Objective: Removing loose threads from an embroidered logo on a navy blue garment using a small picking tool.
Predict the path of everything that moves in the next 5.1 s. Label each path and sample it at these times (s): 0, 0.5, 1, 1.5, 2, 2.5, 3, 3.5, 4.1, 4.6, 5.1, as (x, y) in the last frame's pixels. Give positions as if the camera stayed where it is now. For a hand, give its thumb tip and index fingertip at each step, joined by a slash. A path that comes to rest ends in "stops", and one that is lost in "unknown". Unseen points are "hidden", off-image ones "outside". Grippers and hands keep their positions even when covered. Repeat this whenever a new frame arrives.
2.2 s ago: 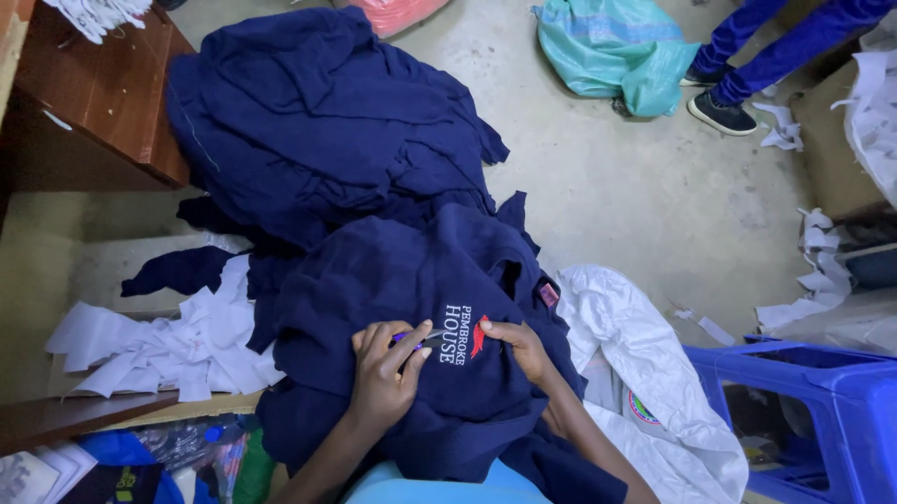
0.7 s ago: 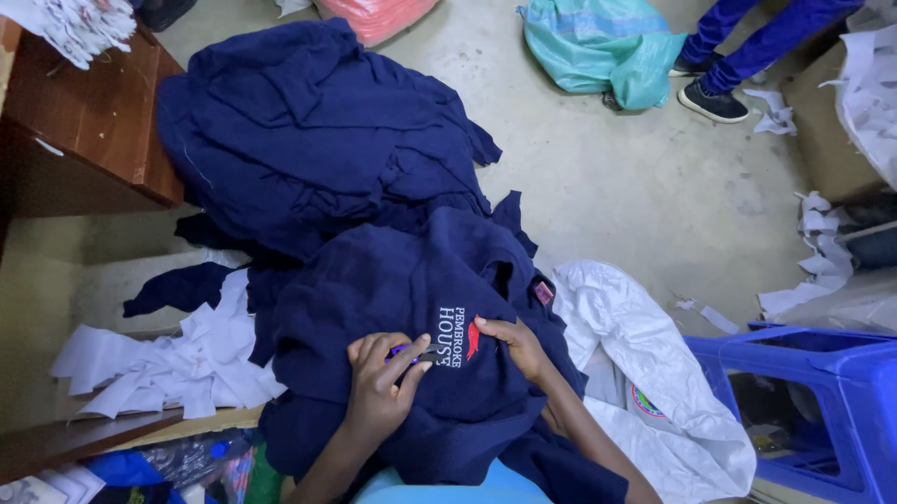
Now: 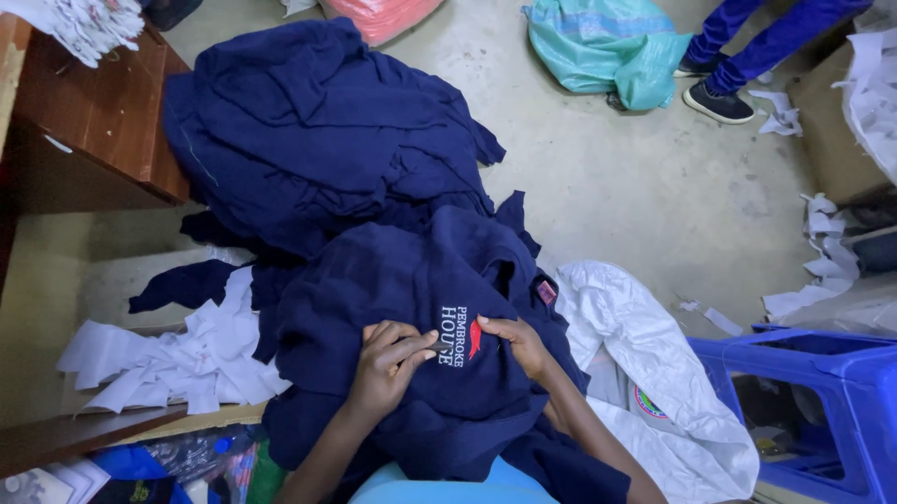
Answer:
purple thread snips: (421, 346) (418, 341) (418, 343) (423, 362) (424, 360) (421, 353) (424, 389) (430, 391) (427, 387) stops
left hand: (433, 357)/(436, 338) (433, 355)/(435, 333) (432, 352)/(434, 331) (432, 375)/(431, 347) (436, 374)/(437, 345) (433, 365)/(432, 341) (439, 401)/(427, 370) (442, 398)/(434, 370) (443, 390)/(438, 367) (436, 387)/(430, 365) (438, 389)/(430, 363)

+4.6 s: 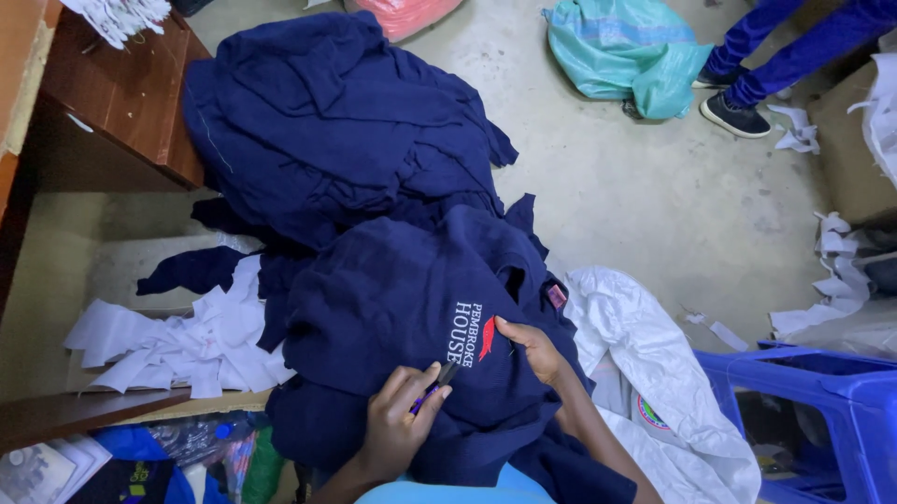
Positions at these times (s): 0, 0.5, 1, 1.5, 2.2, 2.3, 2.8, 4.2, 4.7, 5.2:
purple thread snips: (433, 388) (431, 385) (431, 382) (428, 382) (434, 367) (435, 366) (438, 360) stops
left hand: (445, 390)/(440, 368) (446, 392)/(439, 365) (447, 389)/(439, 365) (447, 389)/(438, 358) (446, 377)/(449, 350) (446, 377)/(449, 349) (448, 367)/(450, 347) stops
right hand: (504, 321)/(486, 331) (504, 322)/(486, 335) (504, 320)/(483, 333) (498, 333)/(484, 330) (497, 345)/(484, 333) stops

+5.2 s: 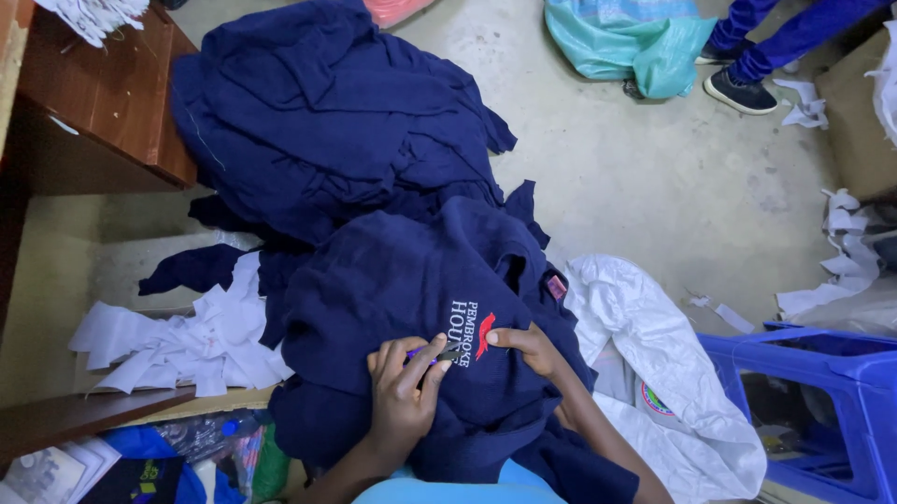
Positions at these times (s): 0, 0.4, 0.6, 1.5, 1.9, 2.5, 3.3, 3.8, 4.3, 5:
purple thread snips: (432, 354) (434, 352) (432, 354) (445, 386) (452, 336) (453, 329) (455, 326) (449, 328) stops
left hand: (447, 364)/(444, 337) (445, 360)/(444, 337) (444, 357)/(446, 337) (467, 381)/(492, 360) (460, 344)/(457, 298) (461, 336)/(462, 300) (463, 335)/(460, 302) (460, 328)/(462, 300) (457, 325)/(461, 303) (460, 332)/(462, 309)
right hand: (495, 338)/(480, 327) (493, 342)/(478, 330) (493, 342)/(479, 327) (494, 347)/(483, 324) (500, 329)/(484, 304) stops

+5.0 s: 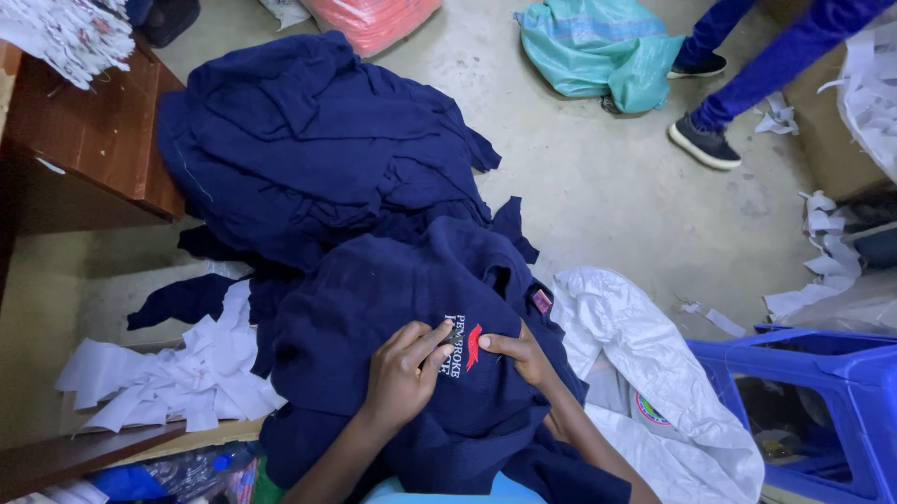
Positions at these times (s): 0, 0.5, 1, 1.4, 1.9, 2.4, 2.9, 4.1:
purple thread snips: (436, 347) (434, 346) (436, 358) (437, 357) (438, 358) (434, 353) (430, 364) (430, 378)
left hand: (447, 346)/(447, 323) (447, 344)/(448, 323) (445, 361)/(446, 336) (448, 360)/(448, 335) (445, 362)/(448, 337) (443, 357)/(449, 335) (443, 367)/(442, 339) (442, 382)/(442, 355)
right hand: (485, 342)/(473, 321) (485, 344)/(471, 325) (489, 337)/(478, 326) (491, 336)/(482, 325) (490, 340)/(478, 329) (492, 341)/(482, 330) (493, 340)/(480, 329) (495, 339)/(480, 343)

